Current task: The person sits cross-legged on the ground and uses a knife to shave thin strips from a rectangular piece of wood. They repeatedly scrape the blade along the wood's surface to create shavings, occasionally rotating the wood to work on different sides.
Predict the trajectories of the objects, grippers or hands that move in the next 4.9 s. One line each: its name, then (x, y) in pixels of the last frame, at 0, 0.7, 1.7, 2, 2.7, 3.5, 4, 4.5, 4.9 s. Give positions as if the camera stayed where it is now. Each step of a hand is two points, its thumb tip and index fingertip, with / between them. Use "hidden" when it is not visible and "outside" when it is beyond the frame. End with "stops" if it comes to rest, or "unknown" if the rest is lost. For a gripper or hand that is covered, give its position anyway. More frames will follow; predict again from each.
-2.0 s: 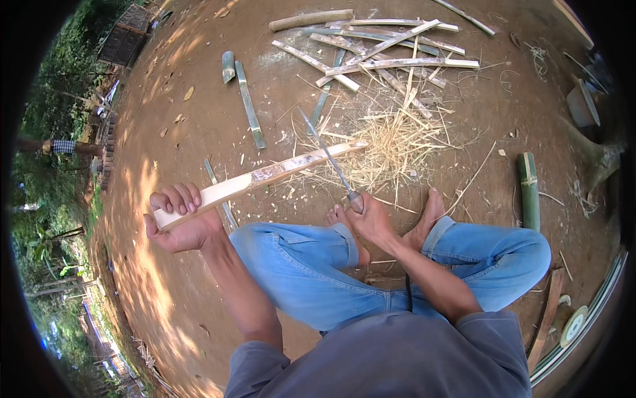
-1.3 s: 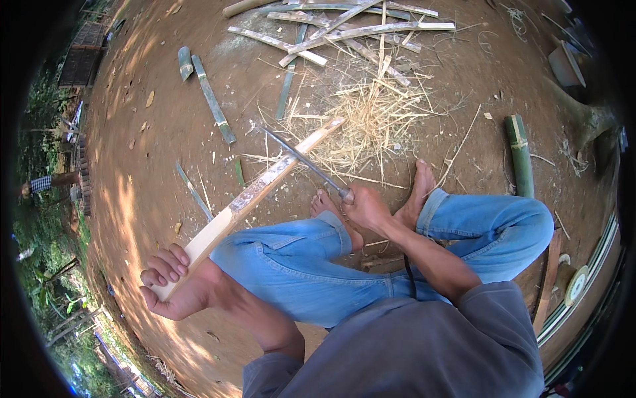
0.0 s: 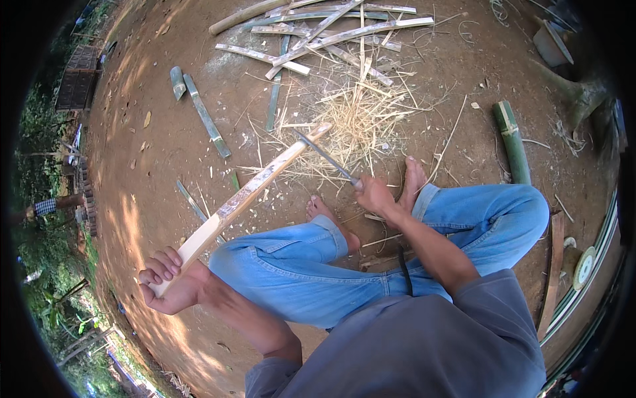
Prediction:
split bamboo slat: (241, 197) (257, 194) (259, 189) (262, 184) (264, 180) (215, 191) (260, 90) (334, 157) (209, 137)
long knife with wooden handle: (329, 159) (306, 165) (297, 166) (322, 145) (323, 144) (363, 136) (357, 136) stops
left hand: (140, 283)/(158, 283) (156, 303)/(175, 298) (159, 308)/(175, 301) (157, 303)/(172, 297) (158, 301)/(170, 295) (86, 265)/(104, 262) (94, 28)/(121, 19) (350, 260)/(371, 237) (139, 155)/(143, 134)
right hand: (358, 190)/(359, 186) (344, 202)/(346, 198) (345, 194)/(348, 193) (351, 174)/(356, 173) (351, 179)/(354, 177) (368, 166)/(379, 150) (321, 189)/(319, 186) (334, 167)/(328, 171) (359, 145)/(352, 149)

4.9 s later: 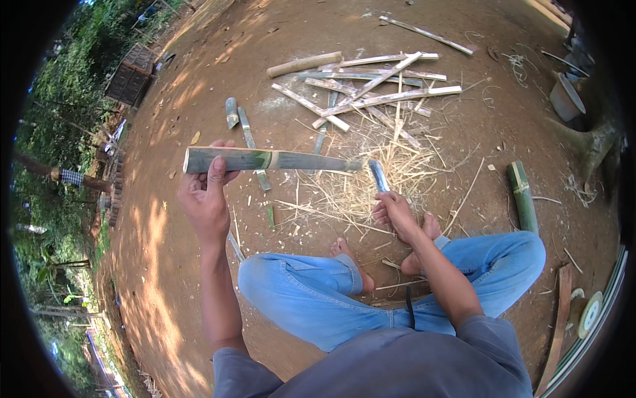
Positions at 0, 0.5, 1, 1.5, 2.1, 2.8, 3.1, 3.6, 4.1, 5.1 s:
split bamboo slat: (275, 160) (266, 151) (265, 161) (284, 200) (291, 235) (290, 227) (289, 223) (286, 216) (287, 209) (298, 211)
long knife with wooden handle: (381, 182) (385, 195) (371, 176) (333, 199) (274, 273) (325, 215) (344, 203) (349, 194) (387, 184) (365, 195)
left hand: (222, 156)/(223, 144) (191, 132)/(197, 126) (188, 156)/(195, 149) (219, 216)/(215, 203) (227, 284)/(220, 277) (214, 280)/(208, 272) (209, 274)/(206, 269) (202, 261)/(200, 256) (188, 253)/(196, 242) (189, 268)/(205, 255)
right hand: (382, 195)/(376, 198) (392, 233)/(401, 220) (375, 218)/(381, 216) (349, 255)/(356, 243) (346, 282)/(341, 269) (364, 247)/(368, 241) (379, 231)/(380, 228) (384, 215)/(384, 212) (396, 205)/(398, 208) (385, 224)/(386, 223)

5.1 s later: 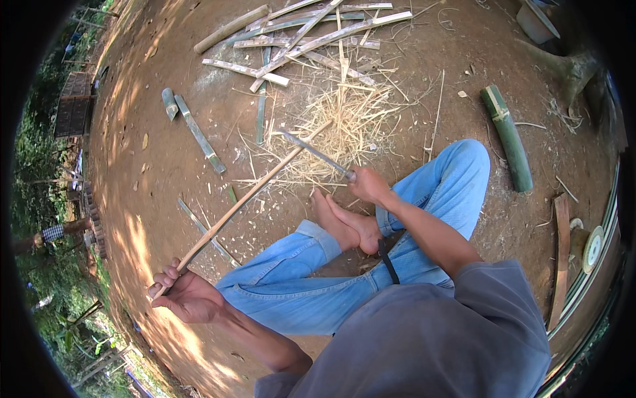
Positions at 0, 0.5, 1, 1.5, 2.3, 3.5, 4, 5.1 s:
split bamboo slat: (238, 205) (240, 214) (249, 214) (248, 216) (244, 200) (232, 208) (241, 210) (241, 197)
long knife with wooden handle: (319, 154) (341, 147) (273, 216) (312, 165) (294, 171) (268, 187) (287, 183) (322, 145)
left hand: (154, 308)/(161, 290) (145, 306)/(166, 296) (147, 310)/(171, 304) (150, 312)/(175, 309) (129, 287)/(150, 287) (125, 282)/(152, 294) (132, 293)/(162, 306) (123, 277)/(149, 295)
right hand: (350, 181)/(352, 178) (355, 173)/(360, 175) (329, 228)/(330, 219) (342, 201)/(348, 197) (339, 190)/(341, 183) (318, 218)/(322, 209) (332, 206)/(335, 200) (348, 168)/(353, 166)

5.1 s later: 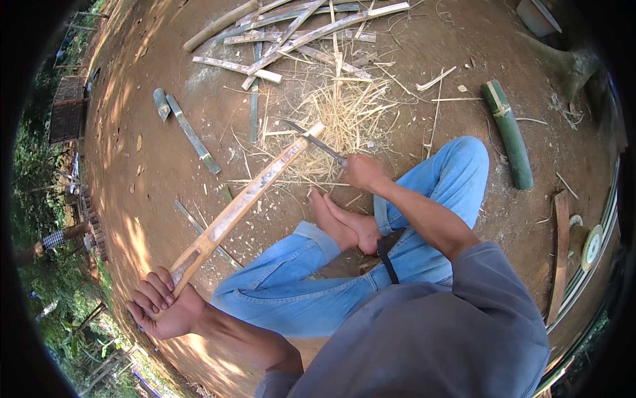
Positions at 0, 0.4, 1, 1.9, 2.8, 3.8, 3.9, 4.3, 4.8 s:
split bamboo slat: (237, 208) (231, 208) (237, 230) (242, 213) (235, 222) (243, 206) (241, 205) (238, 206) (247, 213)
long knife with wooden handle: (319, 143) (339, 135) (293, 180) (328, 143) (250, 231) (308, 167) (332, 145) (346, 138) (304, 172)
left hand: (124, 299)/(151, 314) (122, 294)/(149, 308) (144, 325)/(174, 328) (138, 318)/(167, 323) (133, 310)/(157, 314) (127, 301)/(152, 314) (128, 300)/(152, 314) (128, 294)/(151, 308) (141, 317)/(170, 328)
right hand: (347, 167)/(351, 164) (361, 160)/(366, 164) (331, 208)/(340, 202) (356, 172)/(360, 170) (318, 234)/(322, 220) (354, 185)/(356, 183) (358, 176)/(362, 175) (363, 168)/(365, 168) (342, 207)/(345, 203)

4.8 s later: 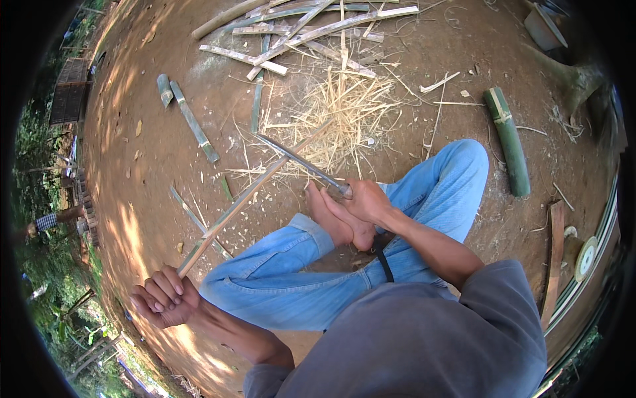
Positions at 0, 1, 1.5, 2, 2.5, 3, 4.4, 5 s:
long knife with wooden handle: (302, 162) (344, 135) (337, 130) (262, 194) (283, 182) (297, 160) (286, 166) (292, 161)
left hand: (128, 298)/(156, 311) (118, 280)/(141, 294) (111, 271)/(132, 288) (119, 278)/(138, 293) (123, 282)/(143, 298) (122, 279)/(141, 295) (124, 285)/(150, 299) (125, 283)/(149, 300)
right hand: (338, 199)/(341, 195) (366, 159)/(370, 158) (360, 160)/(364, 160) (316, 221)/(315, 213) (333, 204)/(332, 197) (348, 184)/(350, 179) (332, 197)/(335, 192) (340, 191)/(342, 184)

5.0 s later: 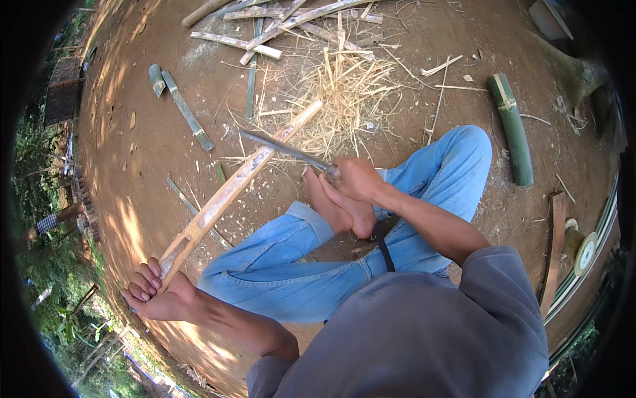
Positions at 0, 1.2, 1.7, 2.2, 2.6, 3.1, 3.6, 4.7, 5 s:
split bamboo slat: (228, 191) (226, 195) (225, 187) (223, 191) (226, 190) (227, 189) (228, 180) (221, 182) (218, 181)
long knife with wooden handle: (289, 151) (290, 159) (325, 122) (252, 203) (300, 149) (282, 163) (301, 136) (341, 118) (302, 144)
left hand: (123, 287)/(147, 303) (119, 282)/(143, 298) (115, 275)/(136, 288) (121, 284)/(140, 288) (126, 283)/(142, 291) (125, 278)/(139, 287) (121, 272)/(135, 281) (120, 272)/(133, 274) (122, 279)/(128, 271)
right hand: (340, 183)/(342, 175) (345, 165)/(348, 159) (360, 144)/(363, 143) (316, 205)/(321, 195) (336, 180)/(343, 178) (336, 181)/(341, 176) (337, 166)/(342, 165) (367, 142)/(371, 146) (340, 172)/(343, 168)

